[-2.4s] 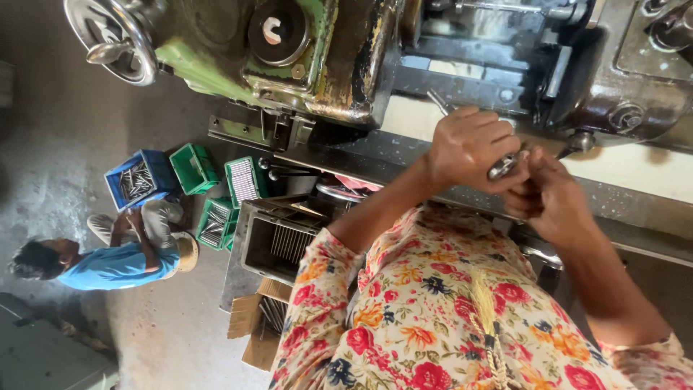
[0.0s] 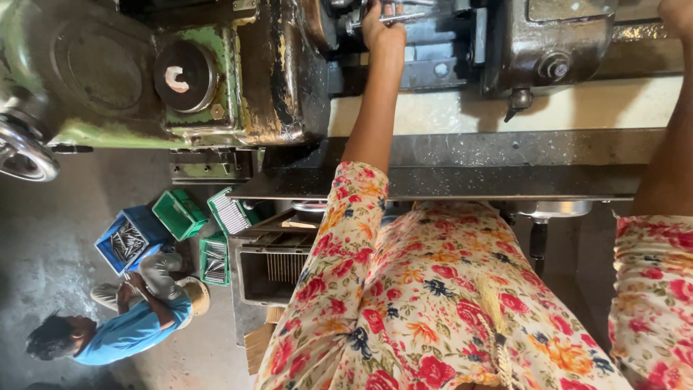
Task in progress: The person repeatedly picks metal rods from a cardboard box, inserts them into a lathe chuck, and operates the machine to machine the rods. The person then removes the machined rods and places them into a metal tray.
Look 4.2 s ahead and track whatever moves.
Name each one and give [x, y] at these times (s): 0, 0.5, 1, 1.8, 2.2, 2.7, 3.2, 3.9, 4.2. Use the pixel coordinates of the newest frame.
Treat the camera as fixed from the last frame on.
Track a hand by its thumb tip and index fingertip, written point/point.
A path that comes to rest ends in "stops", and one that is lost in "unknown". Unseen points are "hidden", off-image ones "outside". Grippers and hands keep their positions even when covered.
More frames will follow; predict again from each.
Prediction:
steel rod: [403, 3] outside outside hidden hidden hidden hidden hidden hidden
steel rod: [398, 18] [393, 15] [389, 17] [251, 234] [314, 255] [352, 257] [338, 283] [335, 278] [335, 292]
metal driving dog clamp: [353, 24] [352, 22] [347, 24] [250, 229] [314, 254] [353, 257] [340, 281] [337, 276] [337, 289]
left hand: outside outside outside [264, 230]/[265, 228] [326, 243]/[330, 241] [362, 244]/[366, 250] [345, 268]/[343, 276] [337, 266]/[335, 274] [338, 276]/[333, 285]

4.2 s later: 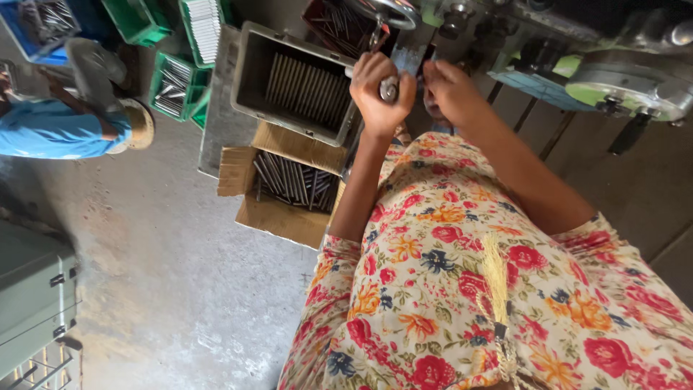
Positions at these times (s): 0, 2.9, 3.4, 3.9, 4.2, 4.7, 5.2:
steel rod: hidden hidden hidden [380, 109] [406, 84] [423, 100] [380, 71]
metal driving dog clamp: [389, 90] [585, 183] [583, 167] [457, 94] [425, 73] [435, 99] [380, 64]
right hand: [431, 62]/[430, 84] [587, 180]/[594, 181] [581, 161]/[589, 160] [467, 91]/[473, 91] [430, 74]/[438, 70] [451, 89]/[442, 110] [449, 70]/[435, 85]

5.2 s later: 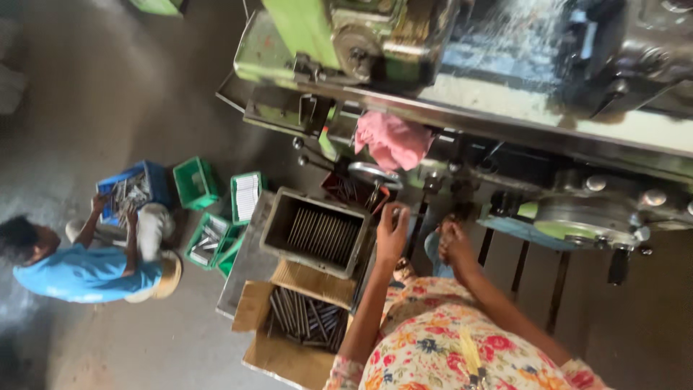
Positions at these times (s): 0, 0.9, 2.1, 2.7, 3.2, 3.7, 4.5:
steel rod: hidden outside outside outside outside [550, 3] [541, 10]
steel rod: [395, 218] [411, 245] [504, 117] [523, 104] [537, 34] [536, 31] [534, 25]
metal driving dog clamp: hidden hidden outside outside outside outside [509, 6]
metal driving dog clamp: [395, 213] [432, 218] [524, 112] [552, 68] [505, 8] [498, 16] [487, 27]
left hand: [409, 211]/[406, 209] [440, 220]/[434, 226] [524, 109]/[513, 126] [549, 62]/[523, 85] outside outside outside
right hand: [443, 214]/[436, 225] [449, 227]/[449, 218] [548, 108]/[564, 117] [575, 82]/[580, 83] unknown

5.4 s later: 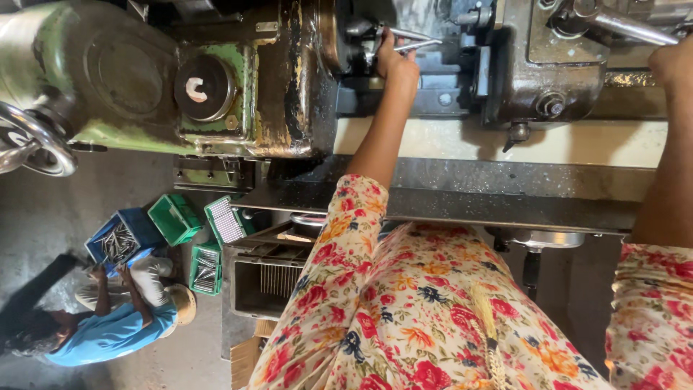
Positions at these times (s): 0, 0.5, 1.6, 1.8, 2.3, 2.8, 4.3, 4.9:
steel rod: [417, 46] [414, 41] [405, 34] [410, 35] [395, 66] [345, 101] [357, 271] [367, 294]
metal driving dog clamp: [369, 56] [369, 56] [366, 57] [366, 57] [359, 61] [322, 63] [362, 264] [359, 263]
chrome tailstock lever: [633, 27] [635, 32] [627, 67] [626, 73] hidden hidden hidden hidden
left hand: [384, 15]/[382, 14] [382, 13]/[387, 17] [374, 10]/[378, 12] [376, 1]/[386, 0] [361, 29]/[381, 28] [345, 69]/[343, 67] [375, 254]/[362, 259] [352, 255]/[361, 256]
right hand: [638, 51]/[650, 48] [635, 58]/[649, 54] [624, 81]/[633, 81] [626, 77]/[635, 80] [648, 163]/[644, 167] [537, 204]/[542, 213] [380, 247]/[377, 259] [350, 274]/[356, 260]

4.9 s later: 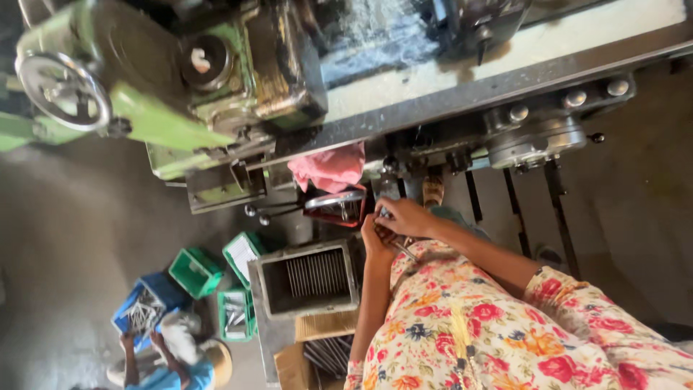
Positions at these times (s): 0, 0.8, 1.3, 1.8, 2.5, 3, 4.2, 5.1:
steel rod: [398, 244] [402, 257] [396, 258] [378, 250] [373, 253] [346, 264] [333, 278] hidden
metal driving dog clamp: [382, 214] [393, 225] [390, 224] [411, 211] [416, 208] [411, 211] [426, 225] [470, 229]
left hand: [374, 214]/[383, 212] [382, 211]/[384, 232] [371, 212]/[390, 228] [349, 216]/[365, 227] [338, 225]/[354, 234] [317, 249]/[325, 247] [337, 271]/[324, 266] [335, 264]/[315, 265]
right hand: [376, 222]/[378, 210] [395, 228]/[392, 218] [398, 228]/[395, 218] [414, 215]/[416, 206] [420, 212]/[421, 205] [415, 215]/[417, 209] [430, 227]/[433, 222] [472, 232]/[478, 228]

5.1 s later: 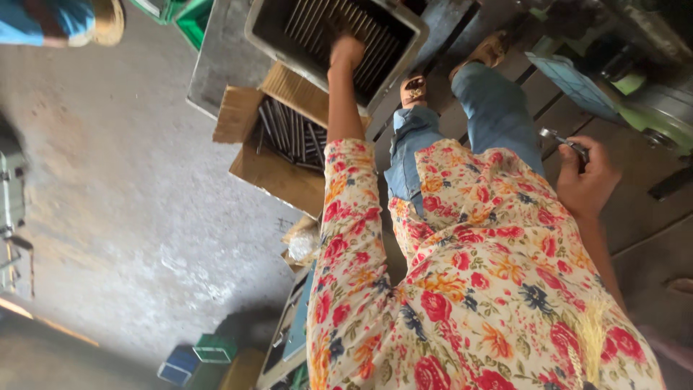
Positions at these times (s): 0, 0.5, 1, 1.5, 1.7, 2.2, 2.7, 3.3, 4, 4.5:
steel rod: hidden hidden hidden [527, 72] [534, 76] [523, 104] [559, 119] [517, 109] [555, 107] [633, 76]
metal driving dog clamp: [563, 141] [567, 107] [542, 112] [574, 73] [582, 68] [590, 80] [603, 97] [566, 47] [637, 47] outside
left hand: [368, 34]/[342, 11] [317, 124]/[304, 115] [336, 111]/[328, 107] [540, 63]/[567, 42] [542, 67]/[570, 42] [570, 65]/[587, 54] [613, 107]/[637, 100] [581, 53]/[581, 48] [646, 68]/[627, 62] outside
right hand: [563, 145]/[570, 146] [578, 119]/[580, 114] [546, 116]/[555, 111] [582, 83]/[589, 73] [591, 81]/[603, 69] [593, 97]/[614, 85] [608, 92]/[582, 105] [595, 85]/[607, 69] [633, 97]/[660, 79] outside

